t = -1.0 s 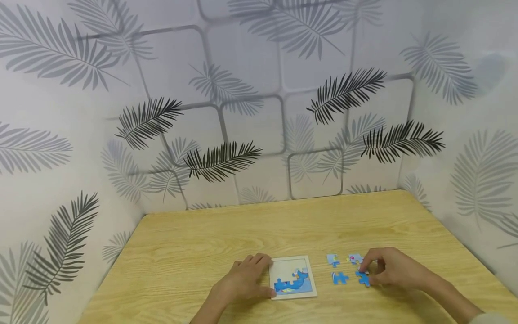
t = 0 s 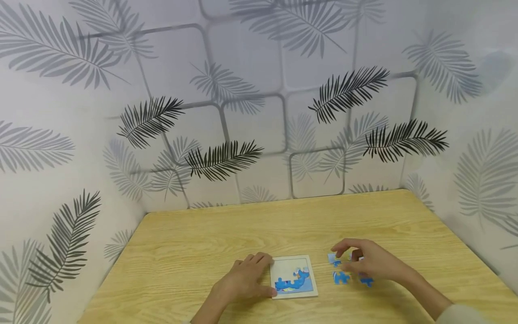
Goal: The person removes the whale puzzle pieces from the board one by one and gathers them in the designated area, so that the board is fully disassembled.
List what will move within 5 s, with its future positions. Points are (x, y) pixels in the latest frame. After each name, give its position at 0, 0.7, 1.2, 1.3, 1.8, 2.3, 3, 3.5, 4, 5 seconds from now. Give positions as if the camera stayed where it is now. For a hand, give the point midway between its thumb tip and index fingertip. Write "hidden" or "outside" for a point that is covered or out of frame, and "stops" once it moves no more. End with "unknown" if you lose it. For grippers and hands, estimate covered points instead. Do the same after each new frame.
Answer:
blue and white whale-tail puzzle piece: (302, 273) (302, 273) (302, 273) (302, 273) (302, 273) (302, 272) (326, 262) (348, 259) (371, 262) (391, 277)
right hand: (332, 250) (308, 259) (299, 263) (299, 264) (299, 265) (300, 264) (323, 254) (342, 252) (361, 254) (376, 255)

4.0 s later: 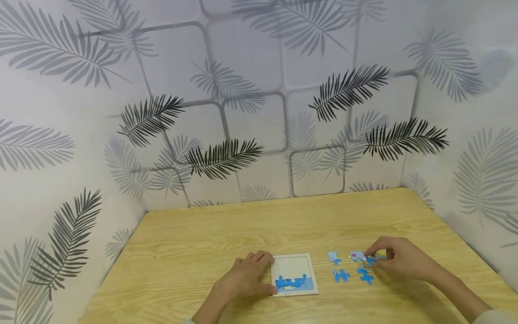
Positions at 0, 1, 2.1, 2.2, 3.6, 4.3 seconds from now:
blue and white whale-tail puzzle piece: (372, 260) (392, 274) stops
right hand: (361, 252) (376, 253) (326, 247) (323, 246) (282, 273) (281, 278)

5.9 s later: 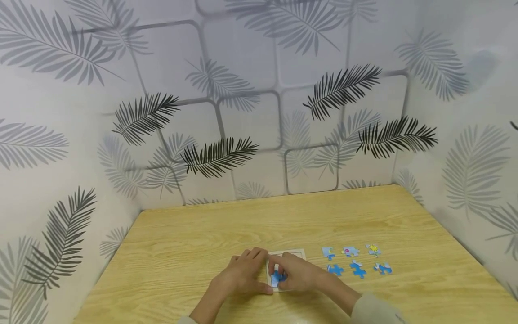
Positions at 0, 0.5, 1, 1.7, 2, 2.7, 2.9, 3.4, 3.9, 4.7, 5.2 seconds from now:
blue whale-head corner puzzle piece: (278, 279) (277, 279) (277, 278) (282, 274) (298, 270) (335, 285) (340, 290) stops
right hand: (275, 271) (275, 273) (275, 271) (281, 267) (296, 263) (332, 275) (336, 279) (331, 272) (301, 264) (286, 271) (286, 271)

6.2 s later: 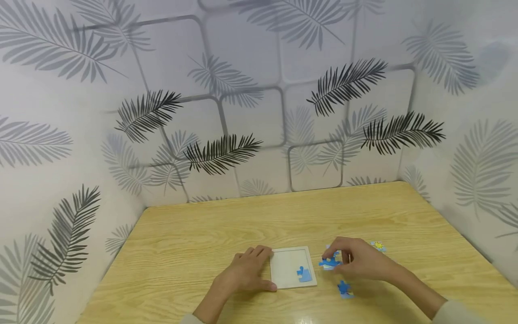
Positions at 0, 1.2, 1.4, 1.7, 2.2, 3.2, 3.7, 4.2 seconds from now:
blue whale-belly edge puzzle piece: (329, 264) (375, 290) stops
light blue corner puzzle piece: (304, 274) (304, 274) (304, 274) (304, 274) (304, 275) (319, 267) (362, 272) (394, 281)
right hand: (323, 256) (357, 269) (335, 259) (312, 259) (300, 267) (315, 259) (354, 263) (386, 271)

